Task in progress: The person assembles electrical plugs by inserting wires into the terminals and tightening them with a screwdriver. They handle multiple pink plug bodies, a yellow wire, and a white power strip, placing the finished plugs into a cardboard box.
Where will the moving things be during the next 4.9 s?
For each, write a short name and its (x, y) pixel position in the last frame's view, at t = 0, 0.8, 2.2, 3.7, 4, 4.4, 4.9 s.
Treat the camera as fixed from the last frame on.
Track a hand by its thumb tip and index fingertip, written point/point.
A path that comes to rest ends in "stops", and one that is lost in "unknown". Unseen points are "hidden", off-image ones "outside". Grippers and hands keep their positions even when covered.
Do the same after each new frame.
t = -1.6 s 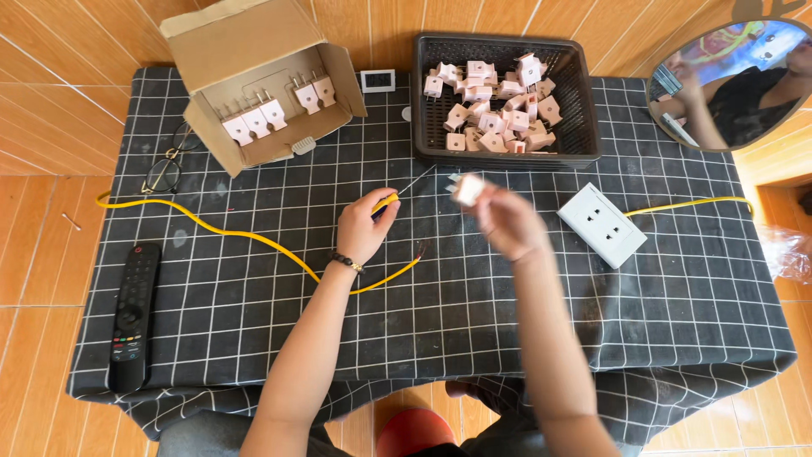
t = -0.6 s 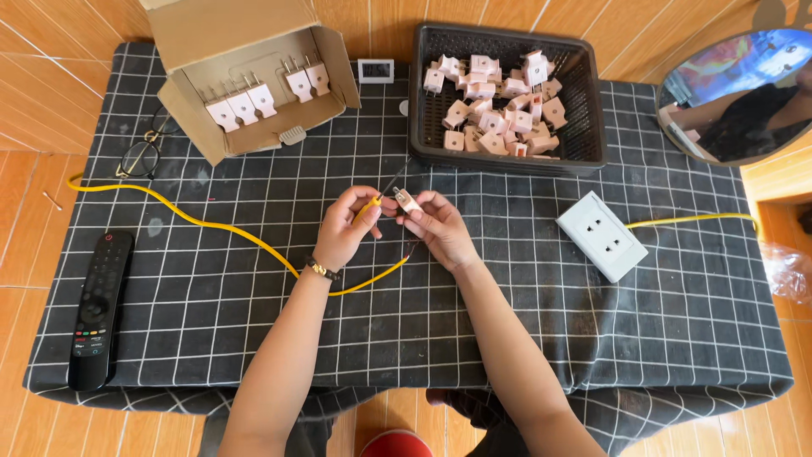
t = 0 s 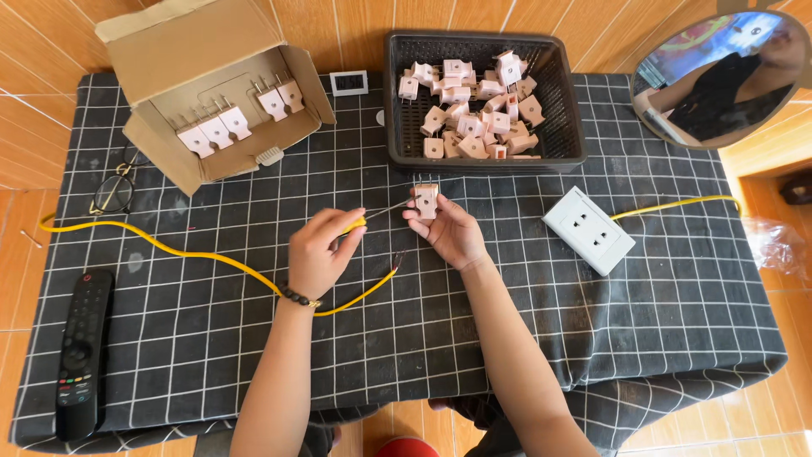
left hand: (360, 227)/(365, 213) (361, 230)/(369, 222) (359, 227)/(358, 202) (353, 209)/(362, 213) (355, 211)/(362, 212) (353, 209)/(361, 216) (370, 227)/(365, 197)
right hand: (440, 194)/(413, 189) (435, 202)/(415, 187) (423, 213)/(420, 190) (424, 212)/(426, 187) (425, 217)/(427, 192) (426, 215)/(427, 192) (432, 217)/(432, 195)

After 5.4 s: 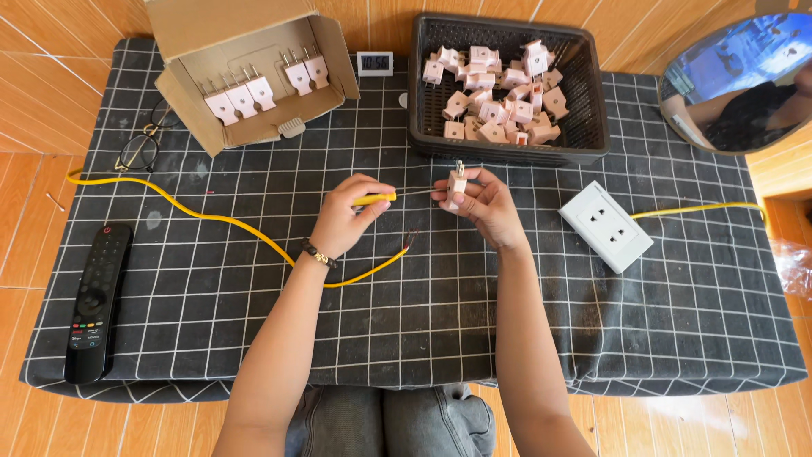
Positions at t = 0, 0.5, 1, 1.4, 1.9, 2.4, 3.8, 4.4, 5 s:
pink plug body: (457, 185) (467, 182) (461, 183) (452, 178) (437, 178) (448, 186) stops
metal plug pin: hidden hidden hidden hidden hidden hidden hidden (462, 169) (446, 176)
left hand: (387, 200)/(393, 187) (381, 191)/(389, 197) (387, 191)/(385, 191) (389, 193)/(386, 189) (389, 192)/(384, 193) (386, 187)/(382, 189) stops
right hand: (453, 196)/(454, 175) (452, 198)/(457, 177) (442, 199)/(454, 181) (439, 197)/(456, 181) (442, 192)/(456, 175) (455, 182)/(459, 170) (443, 190)/(446, 183) (462, 170)/(461, 159) (446, 182)/(456, 161)

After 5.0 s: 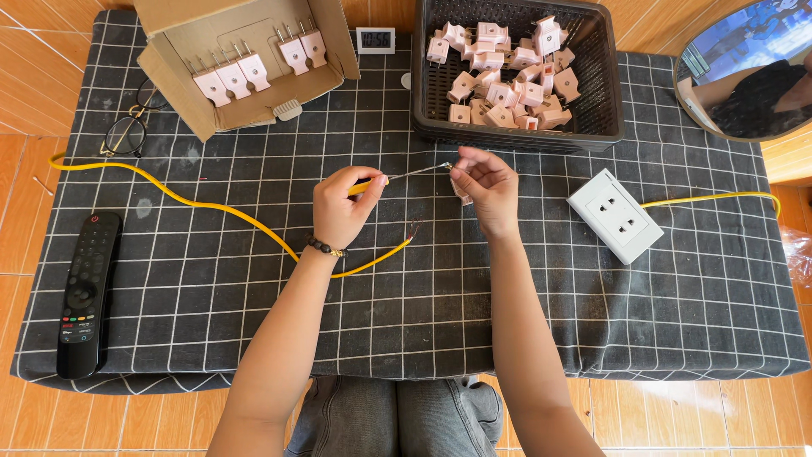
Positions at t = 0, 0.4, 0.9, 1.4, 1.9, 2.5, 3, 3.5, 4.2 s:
left hand: (383, 175)/(383, 176) (387, 180)/(384, 179) (388, 183)/(385, 181) (389, 187)/(386, 178) (390, 191)/(387, 180) (389, 194)/(389, 181) (378, 186)/(383, 186) stops
right hand: (450, 172)/(461, 150) (455, 168)/(465, 148) (459, 169)/(468, 149) (471, 168)/(471, 153) (473, 168)/(470, 153) (462, 172)/(460, 162) (454, 178)/(454, 172) (451, 178)/(450, 174) (445, 179)/(445, 174)

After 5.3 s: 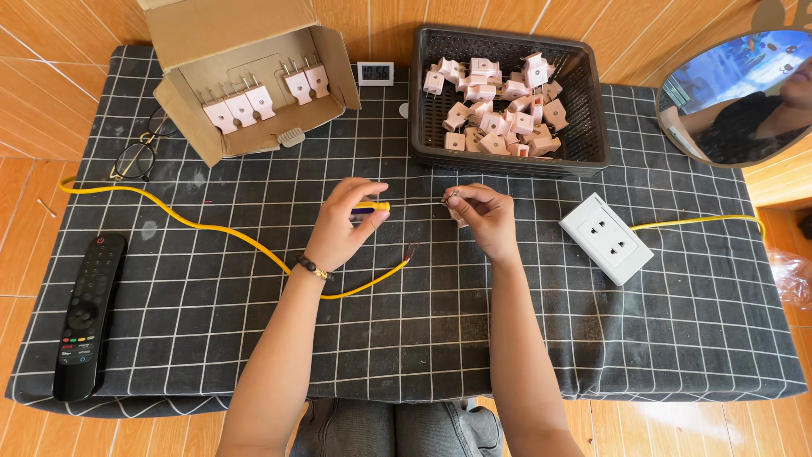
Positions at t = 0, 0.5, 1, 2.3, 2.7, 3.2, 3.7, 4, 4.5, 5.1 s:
yellow-handled screwdriver: (388, 206) (349, 189) (354, 198) (354, 198) (354, 198) (349, 193) (343, 187) (379, 200) stops
yellow cable: (212, 227) (212, 227) (214, 228) (232, 204) (226, 205) stops
left hand: (384, 210)/(385, 186) (347, 195)/(341, 189) (397, 274)/(384, 277) (407, 217)/(434, 200) (408, 218)/(433, 202) (390, 212)/(403, 192) (324, 182)/(336, 180) (372, 210)/(371, 193) (372, 208)/(372, 198) (369, 208)/(378, 196)

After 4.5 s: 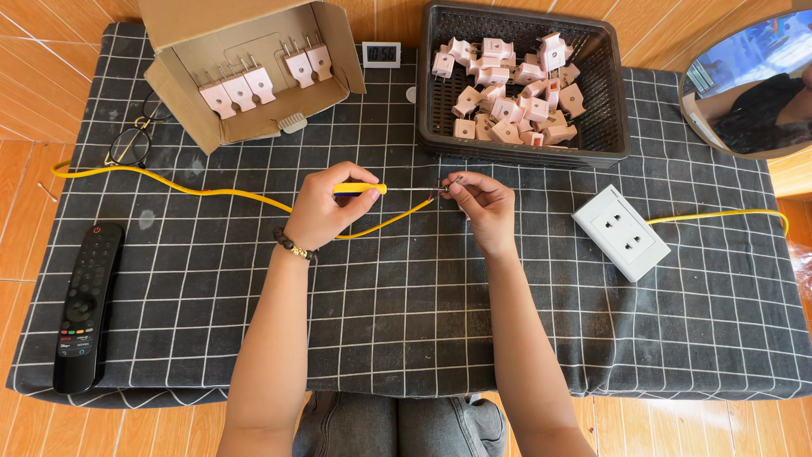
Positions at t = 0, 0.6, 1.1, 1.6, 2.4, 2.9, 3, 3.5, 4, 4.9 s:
yellow-handled screwdriver: (384, 189) (386, 188) (382, 191) (386, 192) (396, 192) (403, 208) (403, 210) (405, 213) (409, 205) (406, 189)
metal plug pin: (450, 184) (448, 187) (443, 190) (448, 187) (457, 182) (453, 159) (453, 163) (442, 177) stops
metal plug pin: hidden hidden hidden hidden hidden (474, 199) (474, 199) (470, 194) (474, 179) (472, 178)
left hand: (378, 192)/(379, 182) (376, 192)/(385, 180) (366, 178)/(369, 160) (377, 184)/(383, 162) (393, 192)/(393, 188) (402, 215)/(403, 206) (402, 220)/(402, 211) (402, 222)/(404, 214) (410, 211)/(416, 193) (400, 193)/(404, 183)
right hand: (451, 185)/(451, 176) (449, 189)/(448, 182) (441, 191)/(441, 184) (448, 189)/(447, 182) (458, 183)/(458, 176) (484, 179)/(489, 175) (476, 191)/(482, 185) (465, 202)/(472, 194) (468, 182)/(475, 180) (479, 180)/(479, 175)

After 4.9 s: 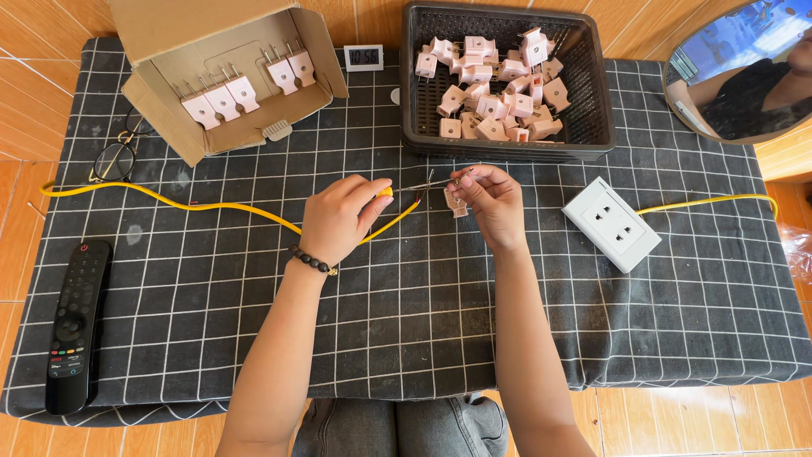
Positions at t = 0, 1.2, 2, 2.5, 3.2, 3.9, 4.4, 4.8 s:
yellow-handled screwdriver: (392, 192) (388, 191) (387, 190) (385, 192) (384, 193) (377, 188) (380, 188) (375, 193)
metal plug pin: (458, 178) (450, 184) (452, 183) (449, 183) (448, 181) (450, 182) (448, 182) (442, 183)
left hand: (386, 196)/(390, 185) (377, 193)/(386, 188) (374, 187)/(381, 183) (379, 191)/(385, 185) (368, 181)/(377, 192) (376, 190)/(372, 181) (376, 193)/(375, 182) (363, 181)/(366, 187)
right hand: (465, 179)/(466, 174) (453, 183)/(451, 177) (454, 182)/(453, 176) (451, 183)/(450, 177) (451, 182)/(450, 177) (461, 175)/(455, 170) (454, 182)/(451, 175) (441, 186)/(442, 180)

